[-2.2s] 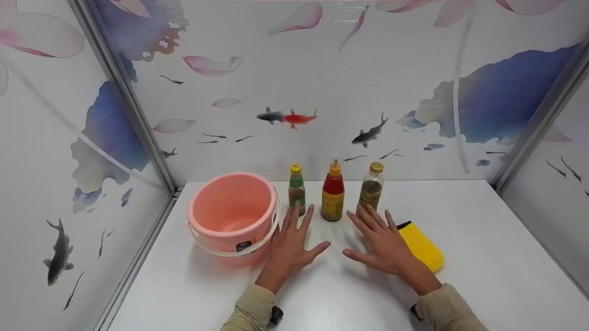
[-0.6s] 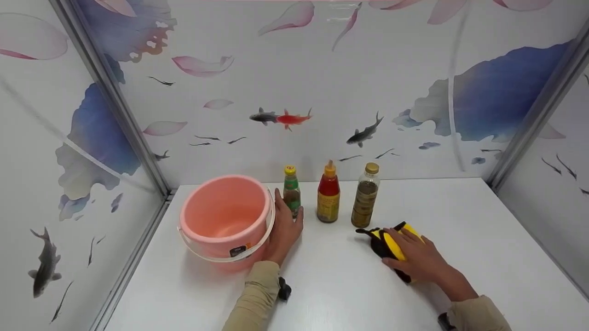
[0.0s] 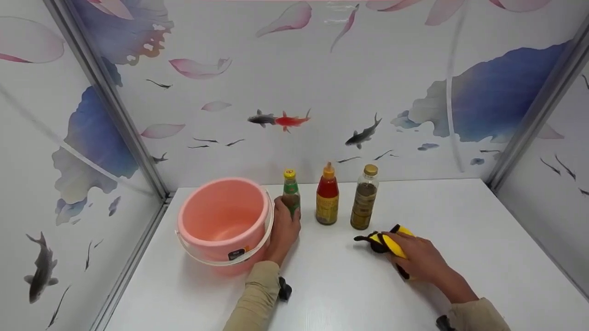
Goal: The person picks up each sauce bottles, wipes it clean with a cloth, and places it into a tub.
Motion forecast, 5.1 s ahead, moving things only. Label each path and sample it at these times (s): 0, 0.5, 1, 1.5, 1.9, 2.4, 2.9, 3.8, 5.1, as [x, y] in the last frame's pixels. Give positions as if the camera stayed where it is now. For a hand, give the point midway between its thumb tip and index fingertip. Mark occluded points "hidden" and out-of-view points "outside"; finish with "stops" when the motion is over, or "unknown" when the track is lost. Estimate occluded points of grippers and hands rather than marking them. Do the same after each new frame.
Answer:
green-labeled sauce bottle with yellow cap: [291, 196] [288, 196] [294, 198] [305, 204] [320, 211] [321, 208] [314, 206] [323, 212] [328, 220]
yellow and black cloth: [392, 246] [382, 243] [358, 218] [342, 200] [343, 197] [339, 203] [335, 209] [343, 204] [344, 203]
left hand: [294, 203] [292, 202] [299, 203] [311, 209] [324, 217] [325, 212] [321, 210] [326, 214] [332, 221]
right hand: [389, 246] [382, 242] [355, 214] [342, 198] [346, 195] [338, 203] [334, 206] [339, 202] [341, 201]

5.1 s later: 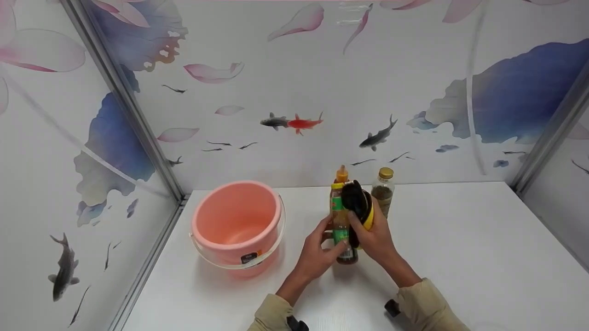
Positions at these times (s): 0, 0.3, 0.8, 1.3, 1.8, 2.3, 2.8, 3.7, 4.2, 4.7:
green-labeled sauce bottle with yellow cap: [341, 224] [340, 222] [333, 216] [333, 215] [342, 226] [339, 222] [330, 215] [346, 228] [339, 221] [330, 214]
left hand: [346, 225] [344, 226] [338, 219] [337, 218] [347, 226] [343, 224] [335, 219] [350, 229] [342, 221] [333, 216]

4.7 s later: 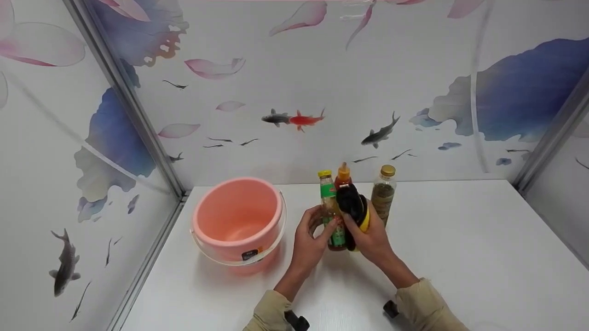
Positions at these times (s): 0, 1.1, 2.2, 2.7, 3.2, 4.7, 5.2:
green-labeled sauce bottle with yellow cap: [331, 211] [344, 223] [334, 213] [342, 220] stops
left hand: [335, 213] [349, 225] [337, 215] [344, 221] [346, 222] stops

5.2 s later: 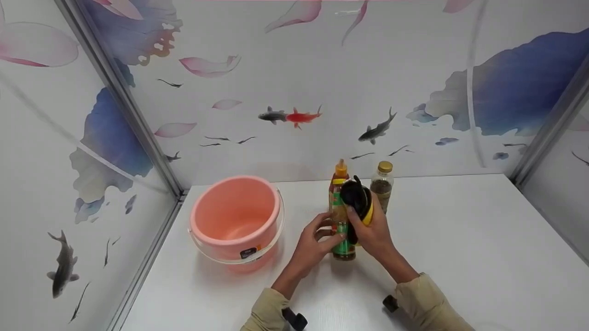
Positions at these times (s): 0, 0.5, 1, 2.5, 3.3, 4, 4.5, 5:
green-labeled sauce bottle with yellow cap: [341, 220] [336, 215] [330, 210] [339, 219] [333, 215] [338, 220] [334, 214] [331, 212]
left hand: [345, 223] [338, 217] [333, 213] [341, 220] [338, 217] [342, 221] [337, 216] [334, 216]

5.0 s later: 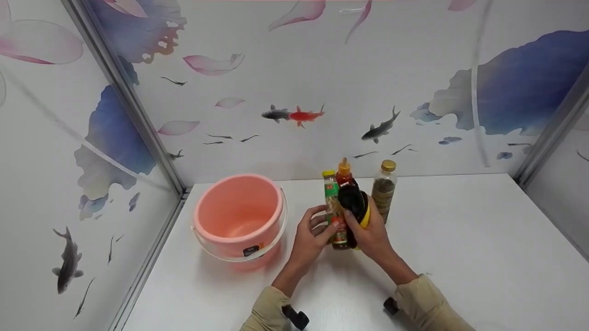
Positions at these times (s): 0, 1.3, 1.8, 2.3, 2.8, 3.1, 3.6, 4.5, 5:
green-labeled sauce bottle with yellow cap: [334, 211] [342, 218] [335, 211] [333, 209] [339, 217] [341, 221] [338, 218] [336, 216] [339, 220]
left hand: [337, 214] [347, 223] [338, 215] [335, 212] [341, 219] [345, 224] [341, 220] [339, 219] [344, 224]

